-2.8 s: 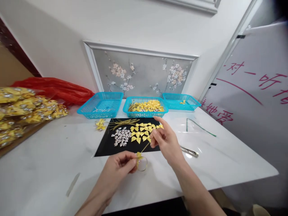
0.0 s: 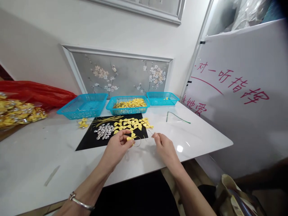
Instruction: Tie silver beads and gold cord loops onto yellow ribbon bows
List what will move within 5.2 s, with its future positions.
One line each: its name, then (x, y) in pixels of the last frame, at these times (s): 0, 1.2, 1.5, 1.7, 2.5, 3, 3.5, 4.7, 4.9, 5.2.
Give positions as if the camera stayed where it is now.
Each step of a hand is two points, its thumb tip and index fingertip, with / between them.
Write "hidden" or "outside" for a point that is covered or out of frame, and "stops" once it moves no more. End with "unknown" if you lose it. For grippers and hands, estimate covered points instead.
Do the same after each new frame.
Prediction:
yellow ribbon bow with silver bead and gold cord loop: (131, 138) (102, 176) (105, 175) (104, 178) (104, 184) (98, 186) (97, 185) (98, 181) (98, 181) (97, 178)
metal thread snips: (153, 136) (157, 148) stops
left hand: (136, 139)/(132, 133) (112, 178)/(119, 162) (115, 174)/(119, 167) (114, 175)/(116, 170) (105, 182)/(107, 184) (108, 188)/(110, 175) (110, 187)/(108, 186) (101, 180)/(106, 175) (99, 181)/(103, 176) (99, 179)/(103, 175)
right hand: (155, 134)/(151, 139) (117, 162)/(122, 175) (122, 174)/(121, 170) (124, 173)/(116, 181) (117, 173)/(117, 182) (114, 172)/(115, 184) (113, 175)/(114, 183) (116, 166)/(110, 178) (116, 169)/(112, 179) (110, 192)/(96, 191)

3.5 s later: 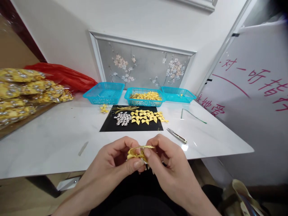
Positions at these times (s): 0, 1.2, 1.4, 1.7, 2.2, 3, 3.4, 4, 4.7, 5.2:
yellow ribbon bow with silver bead and gold cord loop: (137, 155) (140, 151) (139, 151) (139, 149) (142, 146) (141, 147) (133, 152) (105, 127) (96, 113) (97, 112)
left hand: (144, 160)/(140, 159) (134, 153)/(138, 150) (132, 153)/(135, 150) (133, 152)/(138, 149) (135, 150)/(140, 140) (141, 151)/(140, 149) (138, 149)/(135, 153) (108, 126)/(108, 127) (99, 110)/(98, 109) unknown
right hand: (145, 150)/(146, 157) (151, 143)/(148, 151) (151, 145)/(149, 152) (150, 162)/(142, 158) (148, 143)/(148, 148) (149, 144)/(148, 149) (145, 149)/(140, 153) (136, 139)/(134, 136) (147, 139)/(143, 141) (149, 140)/(145, 143)

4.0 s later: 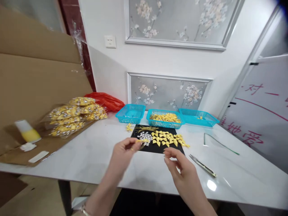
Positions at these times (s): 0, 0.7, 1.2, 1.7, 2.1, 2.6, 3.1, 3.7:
yellow ribbon bow with silver bead and gold cord loop: (143, 142) (128, 129) stops
left hand: (142, 141)/(141, 142) (129, 125)/(128, 124) unknown
right hand: (167, 157)/(164, 154) (175, 159)/(171, 161) (177, 161)/(172, 163) (178, 165)/(173, 167) (178, 166)/(173, 169) (187, 151)/(188, 154) (175, 150)/(177, 151) (172, 156)/(171, 162)

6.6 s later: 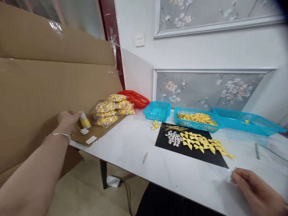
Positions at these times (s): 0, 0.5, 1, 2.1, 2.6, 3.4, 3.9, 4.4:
white cone spool of yellow thread: hidden (95, 117) (116, 117) (137, 181) (145, 168) (154, 151) (215, 161) (203, 173)
right hand: (232, 175)/(233, 175) (225, 162)/(225, 167) (231, 165)/(231, 172) (123, 131)/(124, 132) (94, 132)/(97, 129) (162, 143)/(160, 138) (257, 177)/(226, 177) (234, 189)/(227, 187)

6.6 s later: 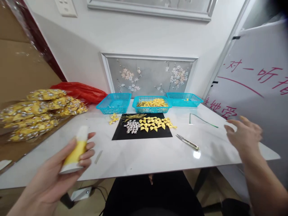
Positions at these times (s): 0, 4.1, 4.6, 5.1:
white cone spool of yellow thread: (76, 151) (103, 142) hidden hidden
left hand: (90, 143)/(99, 131) (116, 142)/(118, 129) unknown

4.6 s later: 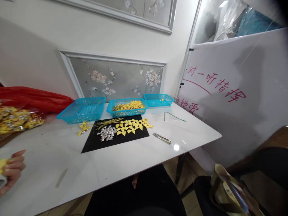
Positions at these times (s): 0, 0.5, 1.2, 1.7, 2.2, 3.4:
metal thread snips: (162, 139) (162, 141) (114, 176) (113, 174) (112, 173) hidden
white cone spool of yellow thread: hidden hidden (73, 182) (77, 188) (80, 194) (68, 193)

